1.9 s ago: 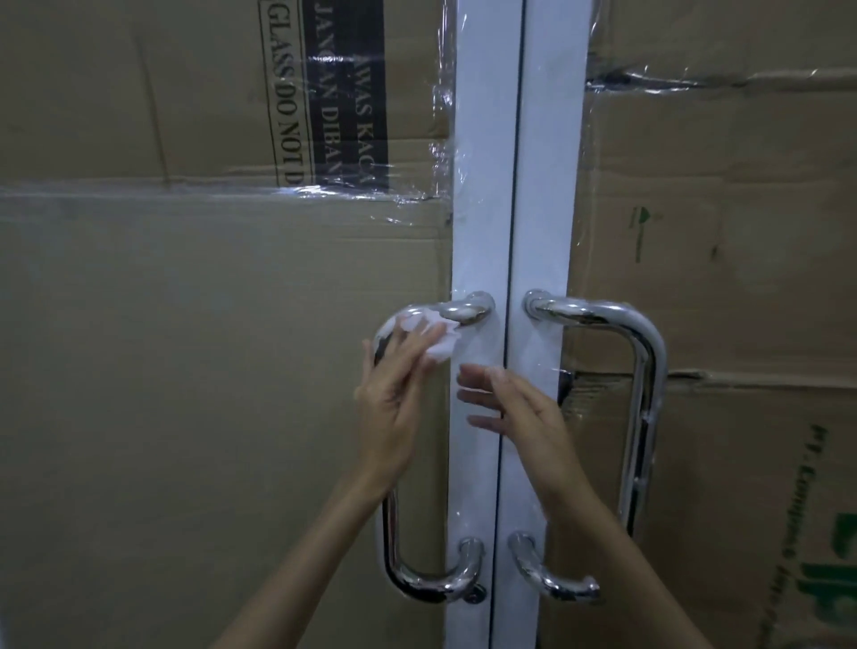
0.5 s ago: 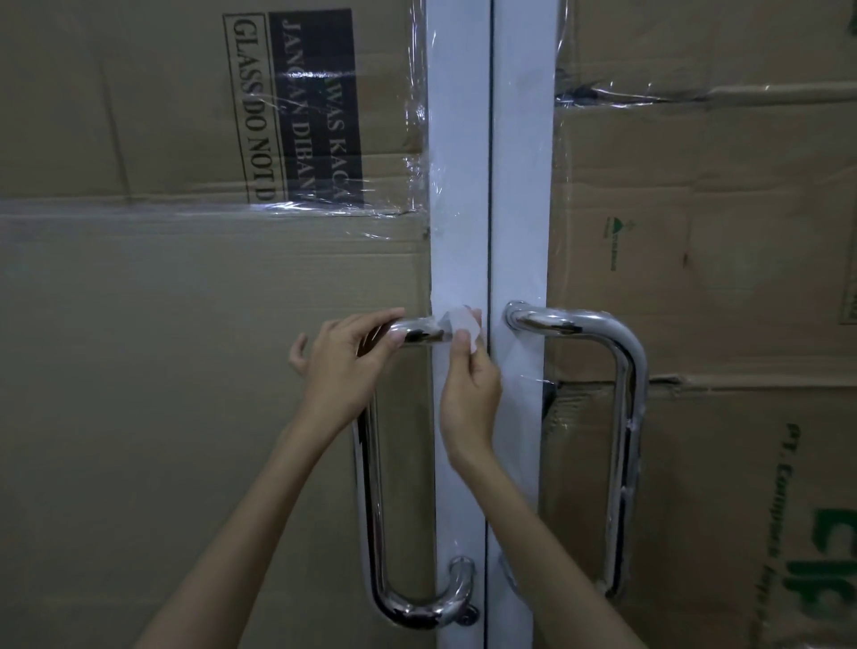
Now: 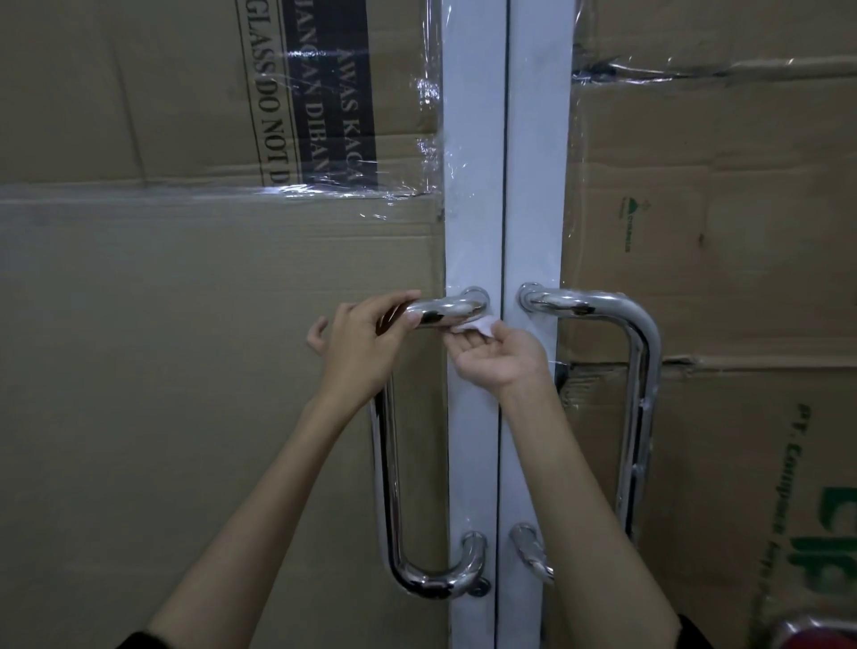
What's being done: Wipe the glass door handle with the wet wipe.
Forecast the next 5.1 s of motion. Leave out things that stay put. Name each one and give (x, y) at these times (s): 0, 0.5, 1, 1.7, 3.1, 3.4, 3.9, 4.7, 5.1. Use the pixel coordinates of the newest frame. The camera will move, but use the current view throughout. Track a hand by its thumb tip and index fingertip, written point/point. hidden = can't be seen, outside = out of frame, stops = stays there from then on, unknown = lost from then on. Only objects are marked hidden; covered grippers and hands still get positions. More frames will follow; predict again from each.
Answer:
white wet wipe: (477, 325) (446, 337) (653, 245) (592, 293) (591, 286) (624, 291) (614, 348) (640, 296) (644, 297)
left hand: (415, 301)/(418, 283) (414, 307)/(414, 284) (542, 299)/(549, 271) (514, 264)/(521, 252) (518, 272)/(528, 262) (587, 295)/(598, 286) (599, 300)/(610, 289) (597, 306)/(601, 299) (598, 307)/(602, 300)
right hand: (485, 316)/(453, 305) (457, 322)/(433, 328) (643, 256)/(653, 299) (602, 294)/(589, 292) (601, 280)/(591, 282) (637, 285)/(625, 323) (644, 312)/(631, 365) (652, 304)/(619, 313) (659, 310)/(624, 324)

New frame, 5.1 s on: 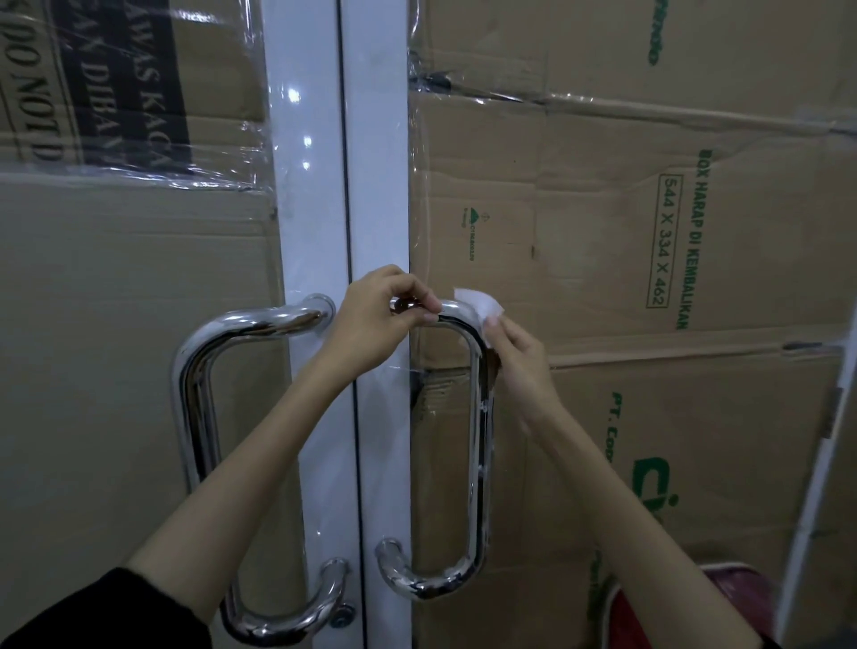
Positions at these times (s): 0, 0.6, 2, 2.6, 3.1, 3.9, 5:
white wet wipe: (479, 304) (503, 341) (432, 317) (498, 332) (485, 296) (530, 393) (454, 420)
left hand: (435, 315)/(438, 307) (435, 315)/(437, 310) (398, 372)/(398, 334) (425, 389)/(437, 360) (423, 371)/(445, 356) (436, 414)/(457, 404) (433, 420)/(441, 427)
right hand: (491, 316)/(464, 330) (498, 327)/(471, 353) (439, 328)/(422, 281) (486, 324)/(478, 337) (488, 301)/(469, 309) (531, 382)/(519, 383) (486, 406)/(476, 419)

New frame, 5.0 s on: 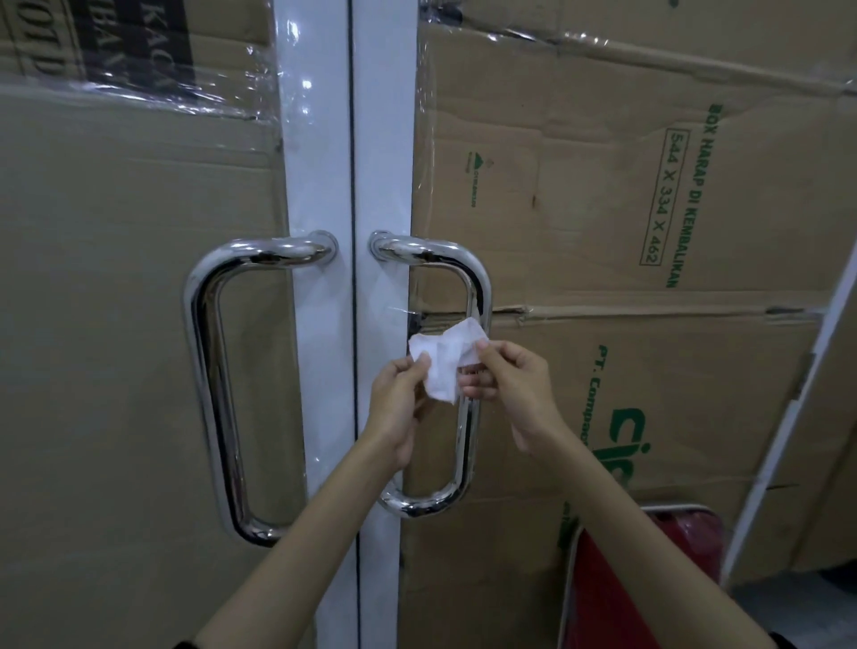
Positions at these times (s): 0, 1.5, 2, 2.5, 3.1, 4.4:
white wet wipe: (447, 356) (468, 318) (494, 345) (498, 376) (506, 337) (494, 370)
left hand: (428, 355)/(436, 362) (468, 317)/(475, 309) (468, 364)/(482, 325) (469, 344)/(486, 342) (480, 324)/(487, 316) (485, 371)/(498, 355)
right hand: (478, 344)/(468, 355) (523, 332)/(501, 335) (531, 351)/(510, 354) (551, 347)/(532, 352) (556, 346)/(538, 349) (524, 363)/(506, 386)

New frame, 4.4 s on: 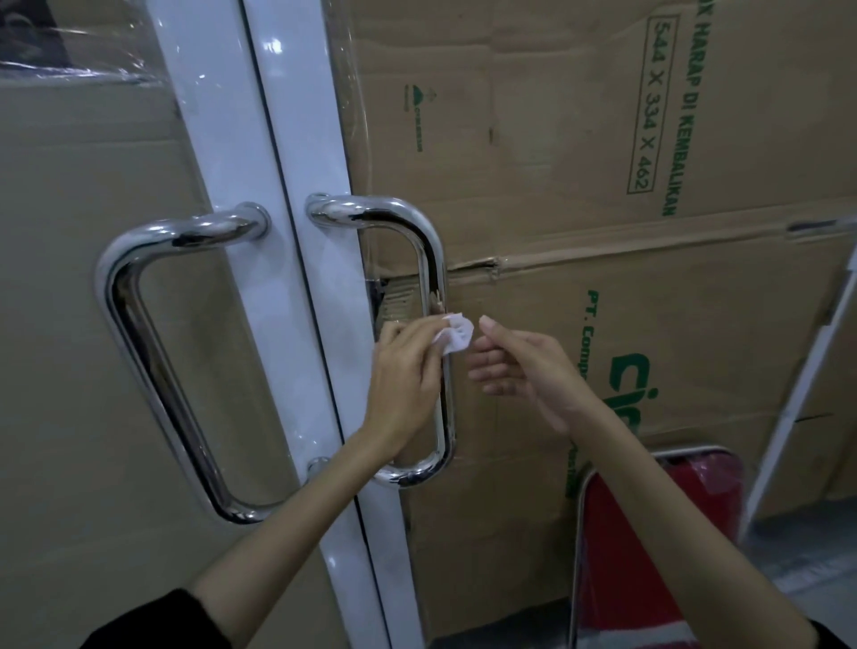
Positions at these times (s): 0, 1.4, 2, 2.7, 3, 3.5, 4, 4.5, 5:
white wet wipe: (454, 333) (450, 354) (437, 281) (436, 323) (429, 354) (435, 348) (424, 294) (443, 299) (458, 332)
left hand: (443, 335)/(457, 316) (413, 356)/(425, 333) (407, 357)/(408, 326) (391, 350)/(389, 322) (384, 342)/(382, 314) (383, 348)/(382, 320) (410, 347)/(408, 320) (394, 355)/(393, 328) (398, 365)/(399, 339)
right hand: (481, 323)/(468, 349) (456, 338)/(453, 344) (439, 288)/(423, 283) (473, 343)/(434, 308) (453, 352)/(428, 353) (460, 352)/(428, 349) (437, 311)/(436, 273) (447, 288)/(424, 295) (453, 336)/(429, 355)

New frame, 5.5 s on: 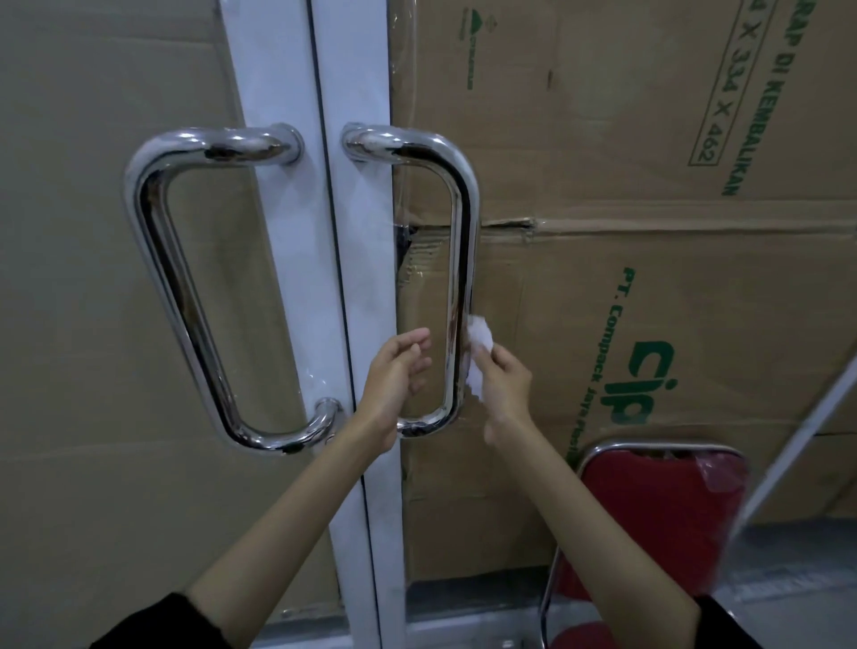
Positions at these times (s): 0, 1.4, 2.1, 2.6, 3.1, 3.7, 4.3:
white wet wipe: (478, 351) (454, 329) (446, 388) (451, 401) (442, 418) (509, 374) (475, 359)
left hand: (417, 346)/(431, 329) (442, 307)/(458, 309) (444, 387)/(437, 368) (460, 399)/(442, 373) (436, 389)/(445, 409) (428, 373)/(445, 378) (383, 375)/(403, 371)
right hand: (479, 344)/(477, 369) (500, 344)/(482, 337) (507, 352)/(490, 345) (509, 368)/(495, 362) (492, 388)/(480, 388) (512, 367)/(499, 381) (469, 367)/(452, 365)

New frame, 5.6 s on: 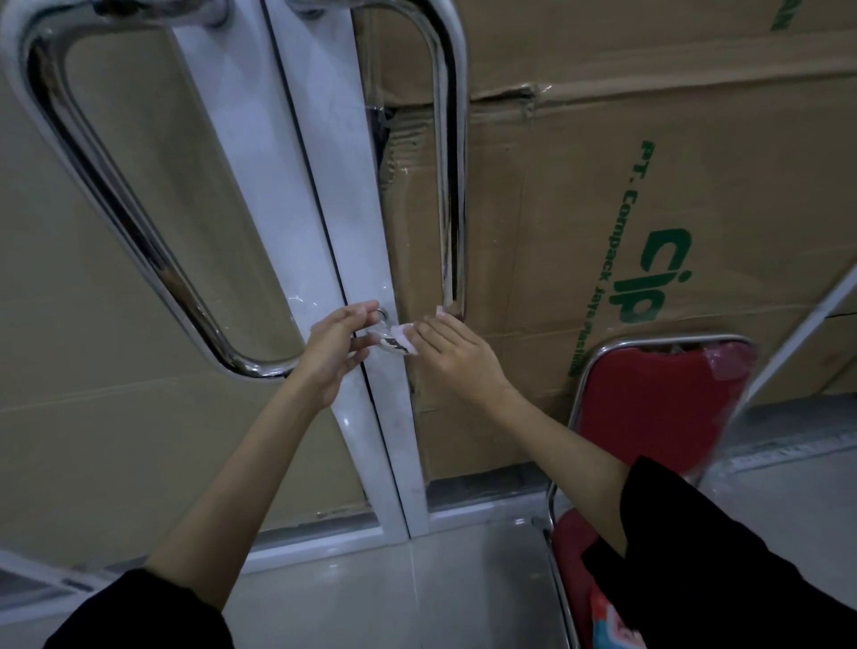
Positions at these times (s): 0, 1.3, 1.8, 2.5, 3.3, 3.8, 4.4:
white wet wipe: (408, 335) (461, 320) (427, 333) (386, 324) (366, 328) (382, 344) (388, 355)
left hand: (365, 310)/(381, 304) (358, 320)/(365, 306) (345, 351)/(355, 335) (320, 335)/(329, 317) (320, 332)/(326, 314) (332, 340)/(339, 322) (381, 336)/(392, 340)
right hand: (427, 335)/(414, 325) (461, 337)/(467, 322) (454, 343)/(436, 320) (423, 363)/(393, 337) (381, 346)/(363, 342) (415, 351)/(386, 352) (385, 331)/(391, 331)

